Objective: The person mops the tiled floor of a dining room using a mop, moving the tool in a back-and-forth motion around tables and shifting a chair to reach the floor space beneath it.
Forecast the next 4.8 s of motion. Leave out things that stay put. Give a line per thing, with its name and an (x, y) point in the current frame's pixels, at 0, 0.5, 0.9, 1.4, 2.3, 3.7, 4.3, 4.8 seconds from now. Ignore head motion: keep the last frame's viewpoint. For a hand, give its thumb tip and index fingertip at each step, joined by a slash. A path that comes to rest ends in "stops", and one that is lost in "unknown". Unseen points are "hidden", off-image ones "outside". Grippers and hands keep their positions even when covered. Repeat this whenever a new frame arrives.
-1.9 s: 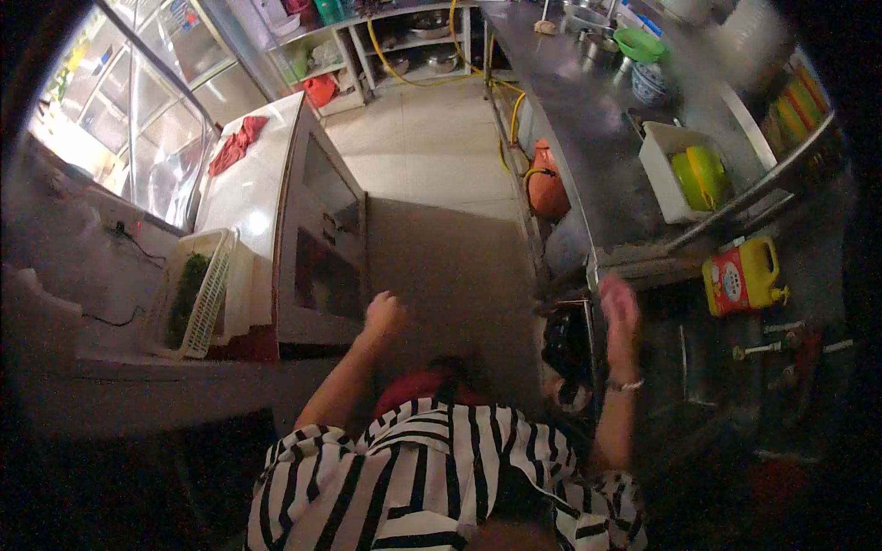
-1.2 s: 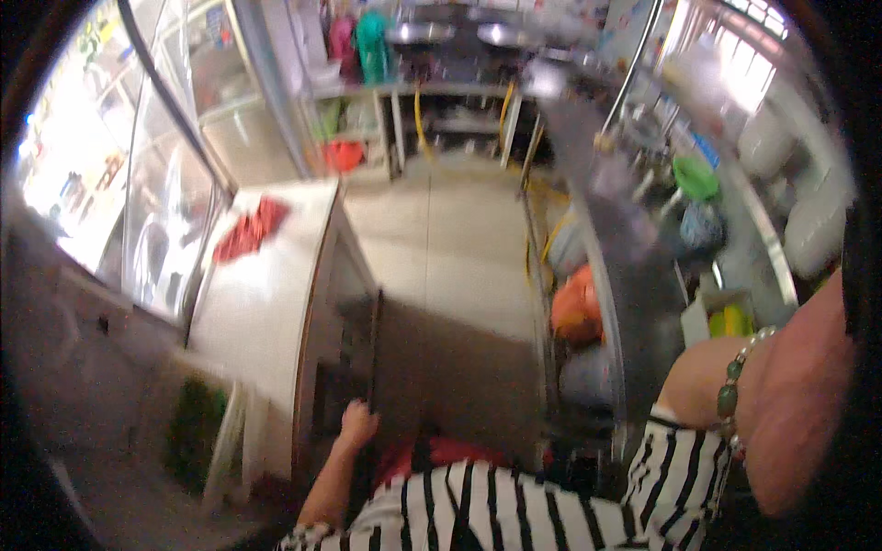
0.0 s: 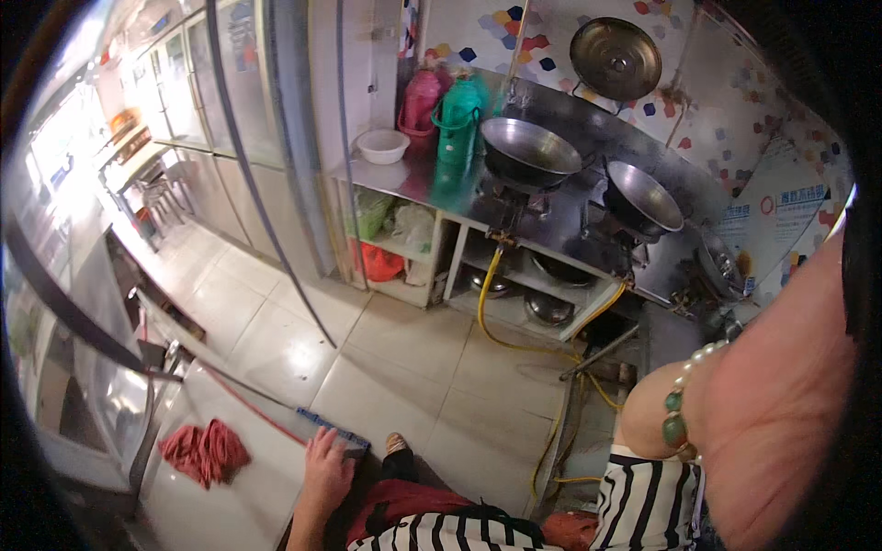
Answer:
left hand: (349, 453)/(343, 435) (323, 352)/(317, 337) (292, 351)/(283, 342) (256, 287)/(255, 278) (239, 289)/(230, 283) (164, 231)/(162, 234) (163, 257)/(163, 261) (144, 216)/(144, 219)
right hand: (737, 358)/(771, 283) (491, 91)/(482, 64) (426, 231)/(421, 228) (410, 331)/(415, 339) (402, 294)/(410, 299) (231, 193)/(234, 199) (189, 186)/(185, 174) (180, 201)/(187, 206)

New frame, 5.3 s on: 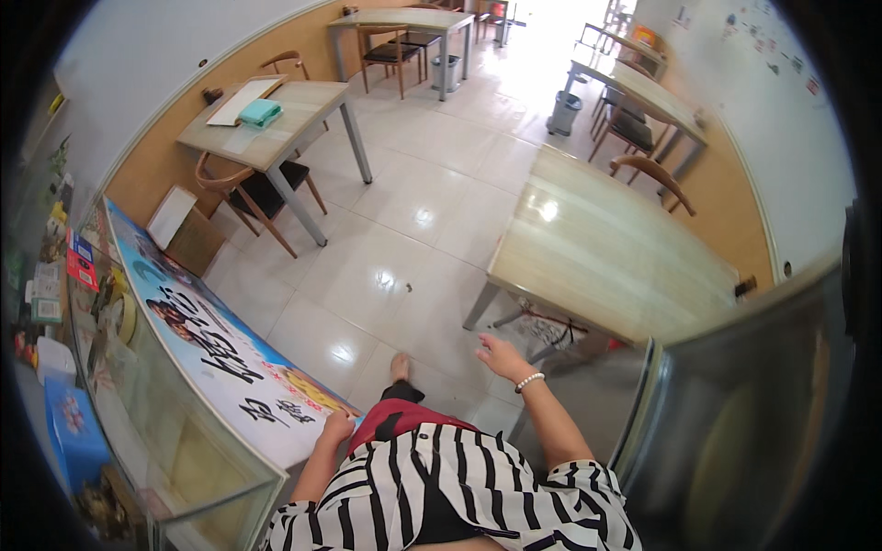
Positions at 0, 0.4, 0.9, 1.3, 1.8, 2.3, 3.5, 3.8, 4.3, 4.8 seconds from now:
left hand: (352, 422)/(350, 418) (346, 308)/(343, 308) (423, 172)/(425, 172) (341, 189)/(338, 193) (441, 93)/(439, 97) (460, 89)/(458, 92) (507, 40)/(506, 43) (505, 41)/(504, 43) (559, 18)/(559, 19) (530, 19)/(529, 21)
right hand: (476, 352)/(481, 337) (481, 283)/(486, 283) (483, 234)/(490, 246) (482, 112)/(486, 113) (522, 137)/(522, 140) (545, 106)/(542, 111) (559, 39)/(560, 42) (563, 38)/(563, 40) (583, 35)/(586, 40) (603, 27)/(611, 31)

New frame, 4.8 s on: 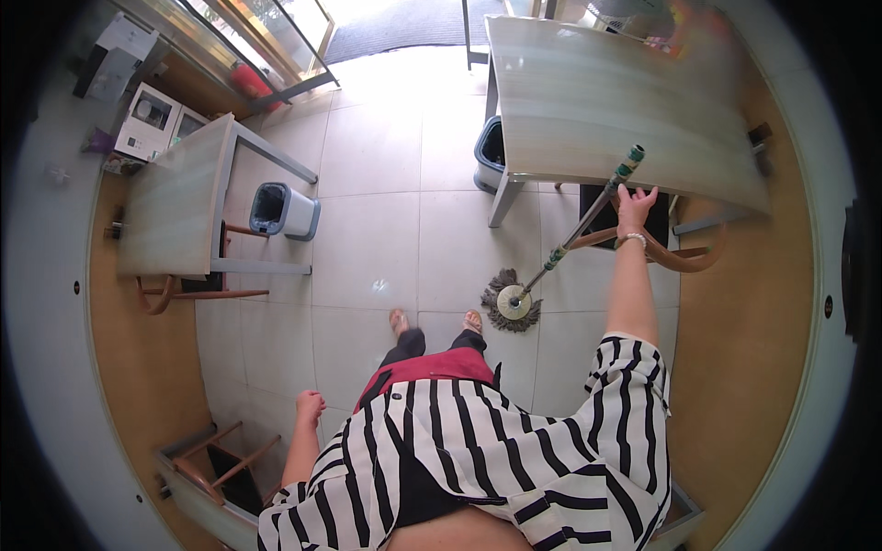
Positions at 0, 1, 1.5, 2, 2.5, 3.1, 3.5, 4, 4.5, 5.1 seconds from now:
spin mop with green-patterned handle: (560, 253) (455, 272) (456, 255) (400, 131) (411, 62) (422, 66) (427, 48) (430, 54) (453, 65) (494, 46)
clear plastic door curtain with dark edging: (482, 17) (482, 17) (482, 17) (482, 17) (482, 17) (482, 17) (482, 17) (482, 17) outside outside
left hand: (318, 397)/(322, 396) (389, 212)/(404, 215) (376, 156)/(384, 163) (332, 37)/(338, 42) outside (367, 9)/(378, 12) outside outside outside outside
right hand: (620, 182)/(651, 186) (404, 249)/(416, 229) (446, 233)/(443, 236) (384, 104)/(379, 107) (392, 27)/(388, 28) (395, 33)/(393, 33) (411, 25)/(408, 27) (424, 2)/(423, 5) (460, 4)/(458, 7) outside

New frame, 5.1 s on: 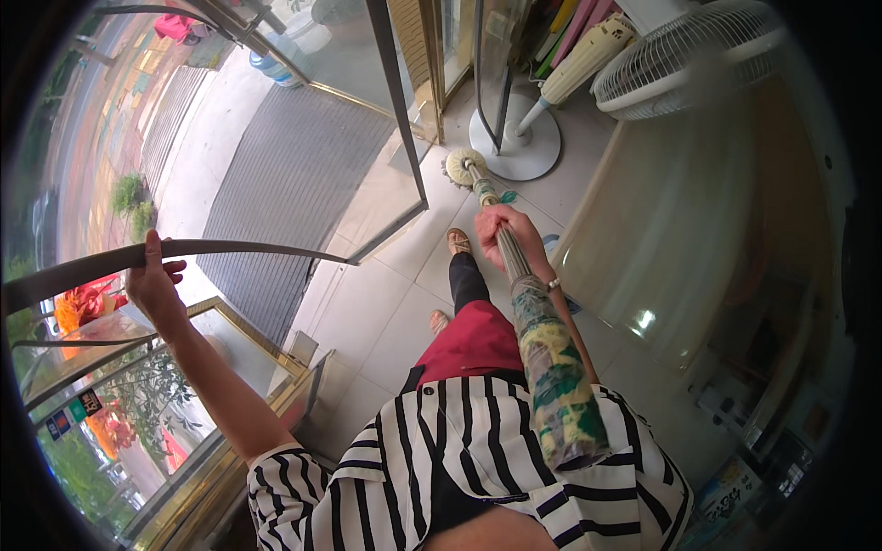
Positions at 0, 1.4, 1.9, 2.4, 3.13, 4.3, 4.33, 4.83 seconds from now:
spin mop with green-patterned handle: (499, 223) (445, 103) (451, 119) (457, 102) (460, 126) (422, 276) (421, 271) (452, 157)
clear plastic door curtain with dark edging: (283, 158) (381, 162) stops
left hand: (150, 231)/(159, 242) (426, 88)/(453, 98) (404, 170)/(415, 184) (413, 160)/(400, 142) (438, 223)/(431, 200) (347, 427)/(342, 383) (348, 426)/(341, 381) (401, 291)/(399, 254)
right hand: (487, 207)/(498, 222) (442, 105)/(441, 102) (421, 159)/(435, 154) (439, 116)/(445, 118) (435, 160)/(464, 145) (394, 307)/(423, 288) (393, 305)/(421, 285) (429, 187)/(450, 175)

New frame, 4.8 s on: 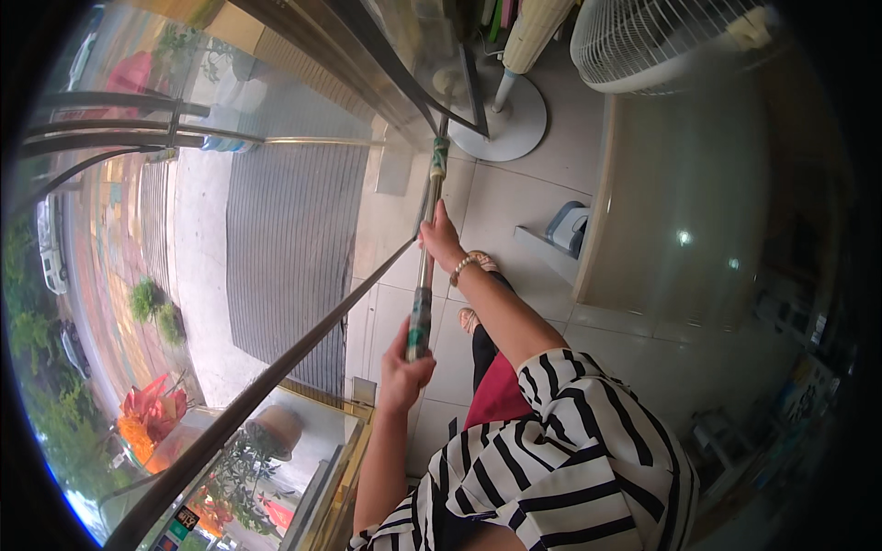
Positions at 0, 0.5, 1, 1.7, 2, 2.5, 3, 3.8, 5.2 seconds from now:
spin mop with green-patterned handle: (436, 186) (448, 189) (453, 233) (493, 371) (483, 373) (471, 311) (511, 313) (456, 305) (469, 300)
left hand: (431, 365)/(417, 320) (476, 365)/(467, 340) (486, 402)/(476, 387) (490, 505)/(484, 478) (490, 513)/(474, 485) (518, 454)/(511, 438) (477, 471)/(477, 442) (445, 480)/(432, 440) (514, 459)/(493, 436)
right hand: (423, 222)/(442, 198) (448, 253)/(462, 210) (452, 273)/(467, 239) (483, 387)/(502, 354) (474, 398)/(491, 362) (471, 328)/(481, 291) (492, 333)/(501, 328) (441, 329)/(453, 314) (462, 312)/(471, 304)

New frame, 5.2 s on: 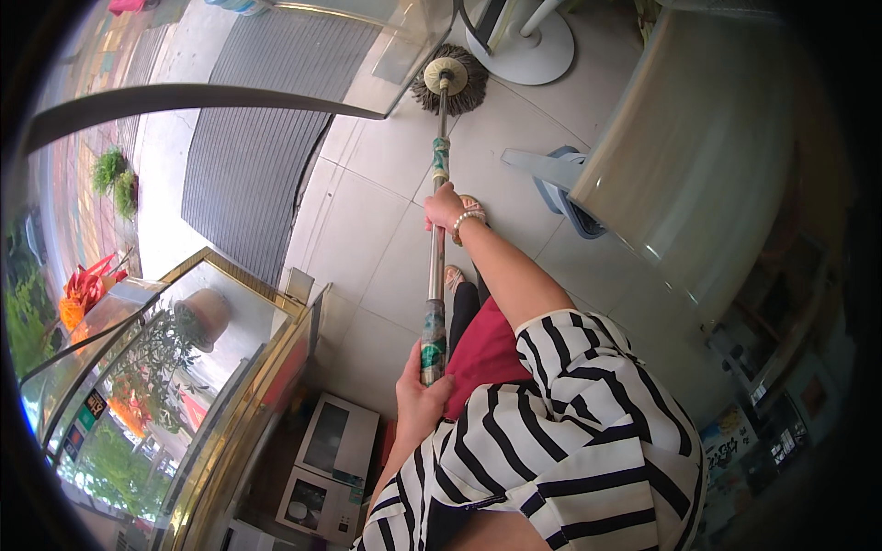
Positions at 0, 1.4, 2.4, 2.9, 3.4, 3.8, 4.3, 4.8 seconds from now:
spin mop with green-patterned handle: (441, 179) (332, 212) (385, 274) (402, 312) (354, 208) (399, 269) (467, 343) (499, 278)
left hand: (453, 382)/(431, 347) (343, 413)/(329, 373) (396, 462)/(366, 427) (422, 486)/(397, 459) (399, 360)/(375, 323) (449, 422)/(423, 390) (466, 470)/(448, 452) (468, 449)/(456, 407)
right hand: (426, 201)/(439, 196) (332, 237)/(347, 218) (379, 298)/(406, 269) (398, 334)/(420, 300) (361, 245)/(374, 205) (410, 288)/(412, 247) (453, 365)/(474, 336) (463, 295)/(487, 265)

